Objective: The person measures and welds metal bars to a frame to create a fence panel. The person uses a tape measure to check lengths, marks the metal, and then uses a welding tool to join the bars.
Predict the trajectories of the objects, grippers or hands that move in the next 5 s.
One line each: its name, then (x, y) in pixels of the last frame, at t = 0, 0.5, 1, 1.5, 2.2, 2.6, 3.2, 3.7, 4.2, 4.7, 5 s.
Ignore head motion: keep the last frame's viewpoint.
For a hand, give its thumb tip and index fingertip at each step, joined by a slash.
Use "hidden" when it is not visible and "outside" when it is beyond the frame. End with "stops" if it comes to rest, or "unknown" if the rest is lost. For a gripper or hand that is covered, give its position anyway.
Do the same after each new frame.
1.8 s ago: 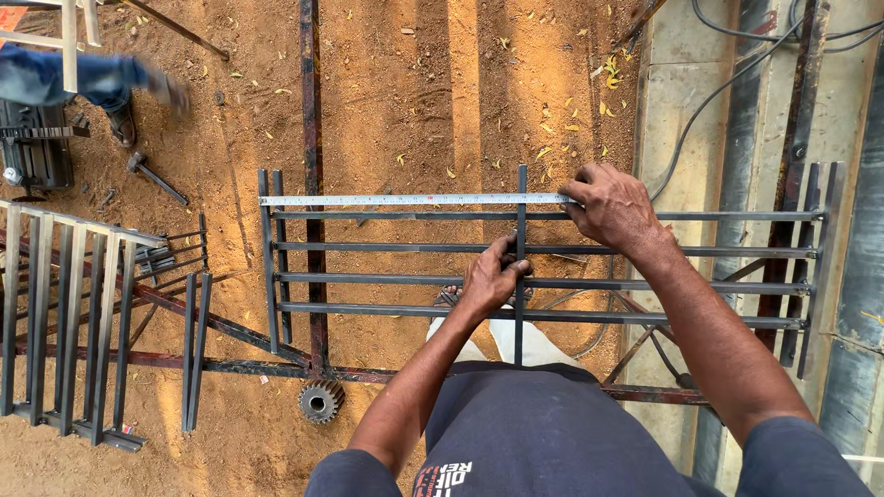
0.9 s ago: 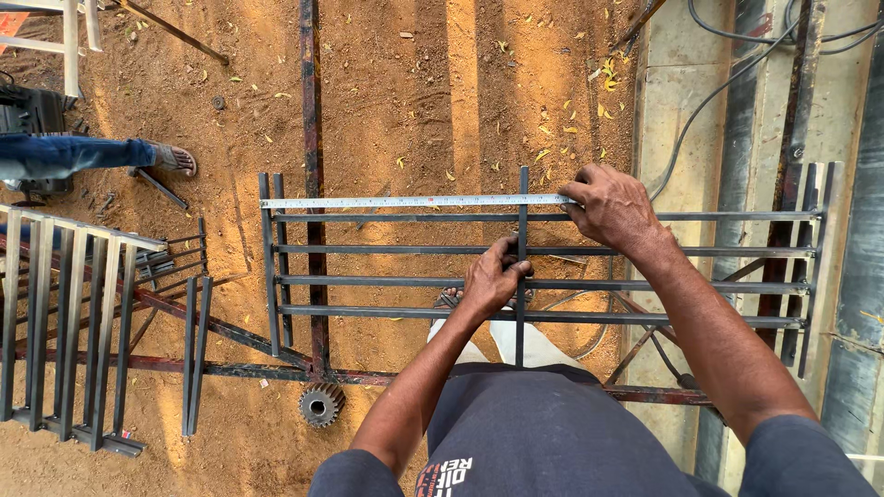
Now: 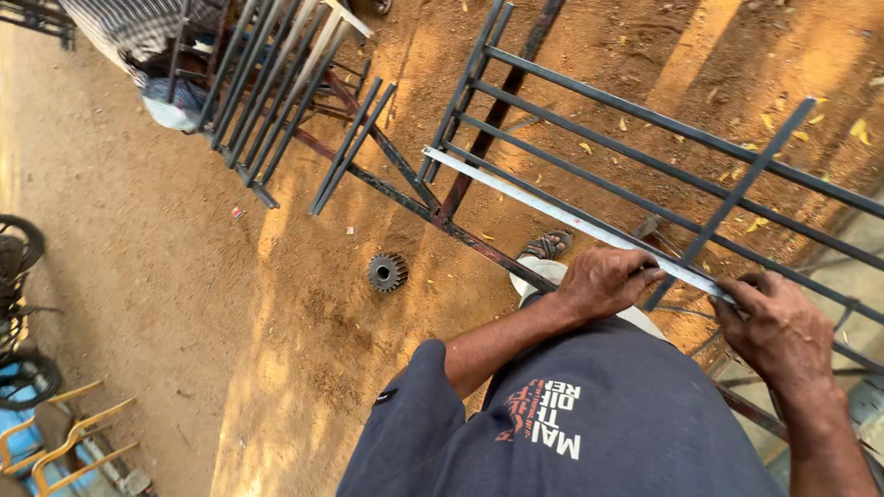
tape measure: (577, 222) (546, 237) (552, 240) (555, 239) (559, 240) (559, 241) (542, 202) (742, 315) outside outside outside
short square metal bar: (732, 202) (705, 216) (708, 213) (709, 211) (708, 210) (707, 209) (687, 213) stops
left hand: (661, 276)/(655, 265) (651, 246)/(647, 231) (676, 264)/(665, 260) (675, 264)/(664, 265) (674, 264)/(665, 260) (673, 263)/(665, 260) (666, 244)/(664, 236) (727, 352)/(750, 268) (702, 203)/(685, 190) (712, 132)/(696, 122) (707, 114)/(697, 102)
right hand: (717, 300)/(727, 290) (689, 328)/(695, 315) (692, 330)/(699, 313) (695, 331)/(701, 312) (696, 330)/(702, 312) (696, 330)/(703, 312) (686, 321)/(704, 309) (728, 296)/(726, 295) (883, 249)/(856, 247) outside/(872, 216) outside

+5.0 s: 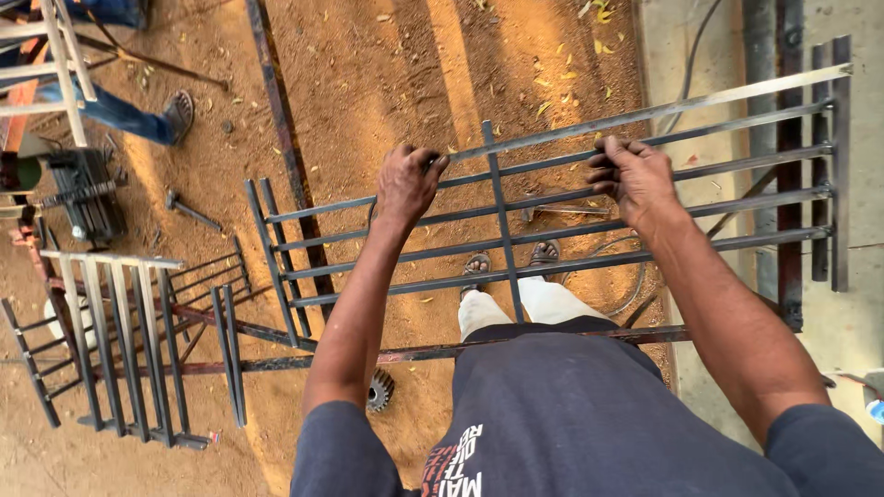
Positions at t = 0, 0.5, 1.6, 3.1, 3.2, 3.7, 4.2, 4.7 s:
tape measure: (628, 119) (629, 112) (615, 270) (627, 293) stops
left hand: (446, 163)/(436, 157) (446, 155)/(437, 150) (451, 283)/(442, 278) (455, 312)/(450, 301) stops
right hand: (609, 138)/(598, 144) (606, 142)/(601, 144) (629, 267)/(616, 271) (531, 307)/(527, 304) (528, 310)/(526, 305) (513, 323)/(515, 312) (511, 326)/(513, 317) (516, 322)/(519, 310)

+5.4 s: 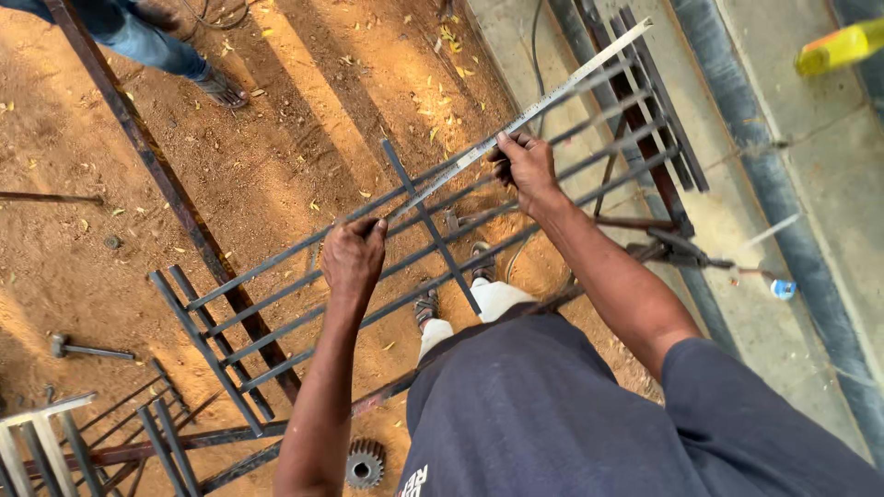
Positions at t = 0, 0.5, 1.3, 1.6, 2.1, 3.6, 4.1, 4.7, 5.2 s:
tape measure: (508, 133) (491, 99) (494, 88) stops
short square metal bar: (432, 228) (432, 228) (433, 217) (430, 215) (430, 215) (427, 213) stops
left hand: (382, 226)/(376, 226) (356, 183)/(351, 180) (348, 172)/(344, 170) stops
right hand: (501, 135)/(497, 144) (472, 118)/(471, 126) (404, 172)/(412, 168) stops

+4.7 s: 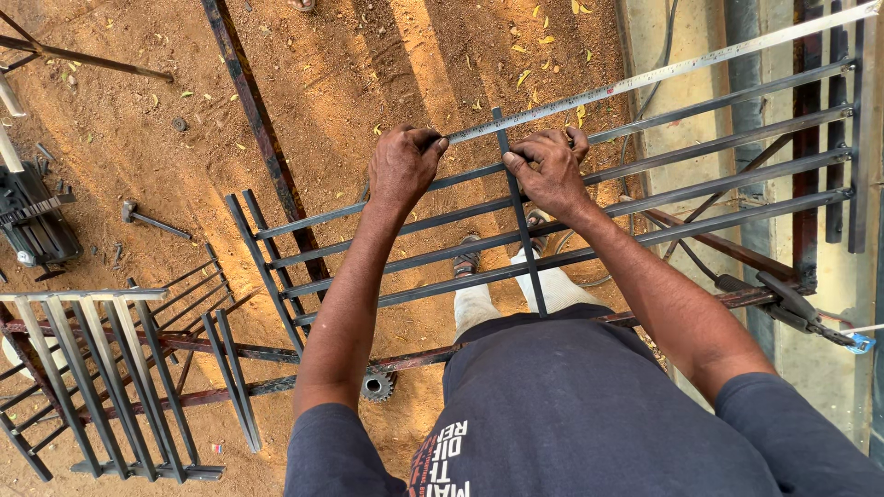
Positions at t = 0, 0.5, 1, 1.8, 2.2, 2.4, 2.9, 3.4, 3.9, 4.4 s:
tape measure: (649, 77) (648, 76) (651, 76) (378, 318) (353, 349) (342, 360) stops
short square metal bar: (519, 211) (519, 209) (522, 212) (513, 237) (513, 237) (513, 237) (513, 237) (533, 231) (537, 225) (538, 218)
welding electrode holder with rod: (791, 306) (791, 306) (791, 306) (791, 306) (791, 306) (791, 306) (791, 306) (792, 314) (800, 299) (633, 243)
left hand: (445, 145)/(437, 139) (446, 142)/(438, 137) (448, 138)/(442, 134) (367, 335)/(341, 334) (348, 351)/(319, 358) (357, 331)/(336, 328) (513, 236)/(485, 212) (535, 220)/(518, 203) (539, 209)/(524, 197) (543, 208)/(522, 193)
right hand: (506, 159)/(511, 156) (508, 156)/(512, 154) (516, 154)/(519, 147) (630, 228)/(625, 219) (654, 259)/(653, 250) (660, 296)/(666, 291) (753, 335)/(765, 340) (784, 287)/(805, 302) (802, 294)/(817, 262) (598, 275)/(634, 213)

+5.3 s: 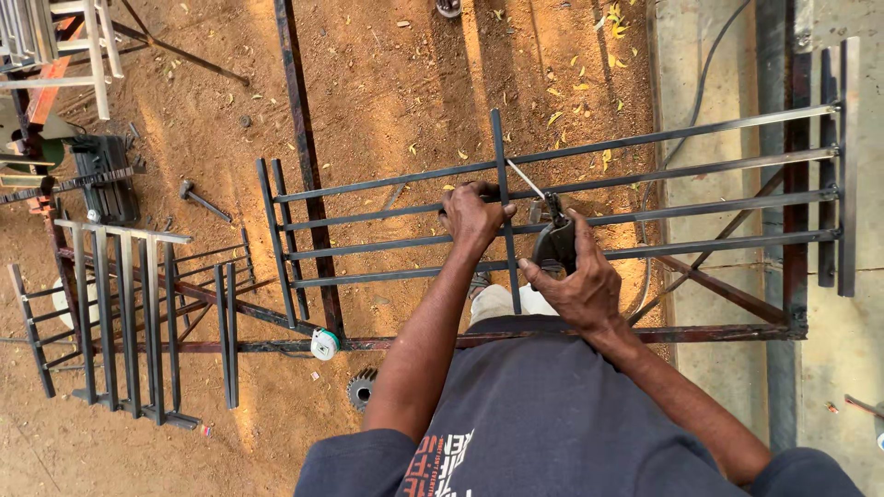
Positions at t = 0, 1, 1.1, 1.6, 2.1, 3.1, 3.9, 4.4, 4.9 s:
short square metal bar: (506, 211) (506, 212) (506, 214) (509, 216) (518, 213) (557, 204) (631, 306) (590, 288) (589, 282)
welding electrode holder with rod: (558, 242) (556, 245) (556, 244) (560, 241) (569, 238) (624, 215) (696, 319) (641, 445) (557, 441)
left hand: (515, 208)/(501, 194) (513, 209)/(497, 194) (511, 210)/(497, 195) (515, 206)/(503, 196) (522, 206)/(512, 194) (555, 202)/(547, 192) (623, 275)/(606, 264) (594, 274)/(581, 259) (596, 265)/(579, 252)
right hand: (523, 267)/(574, 211) (526, 273)/(578, 209) (525, 271)/(578, 207) (526, 265)/(578, 207) (538, 266)/(587, 206) (589, 257)/(627, 202) (657, 344)/(689, 293) (623, 454)/(664, 422) (542, 444)/(574, 427)

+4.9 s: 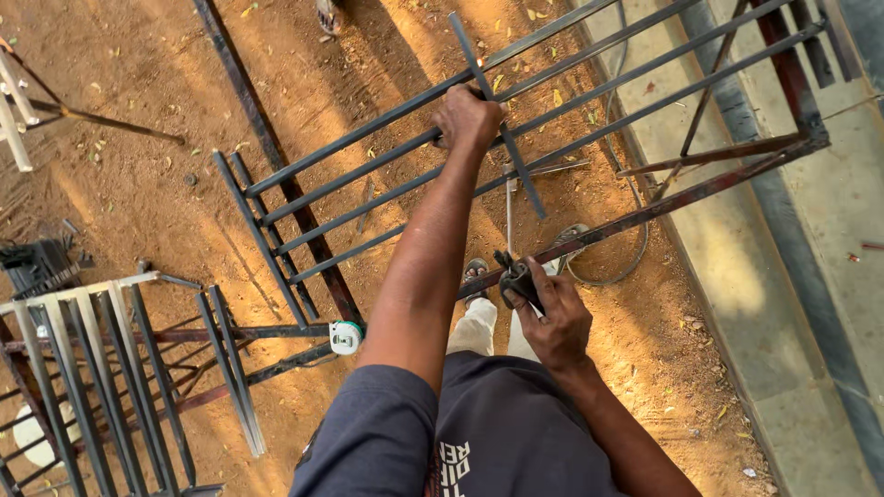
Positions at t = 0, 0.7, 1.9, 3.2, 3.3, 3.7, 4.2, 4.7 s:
welding electrode holder with rod: (519, 282) (521, 270) (511, 271) (512, 271) (513, 271) (529, 293) (721, 227) (713, 200)
left hand: (504, 109)/(484, 104) (490, 92)/(478, 94) (501, 97)/(477, 94) (496, 87)/(471, 100) (496, 90)/(467, 97) (498, 113)/(469, 100) (494, 112)/(479, 111) (506, 108)/(488, 103)
right hand: (507, 295)/(530, 259) (508, 283)/(530, 248) (495, 282)/(524, 245) (502, 282)/(525, 247) (502, 279)/(524, 244) (524, 305)/(541, 274) (700, 217)/(734, 217) (684, 195)/(721, 198)

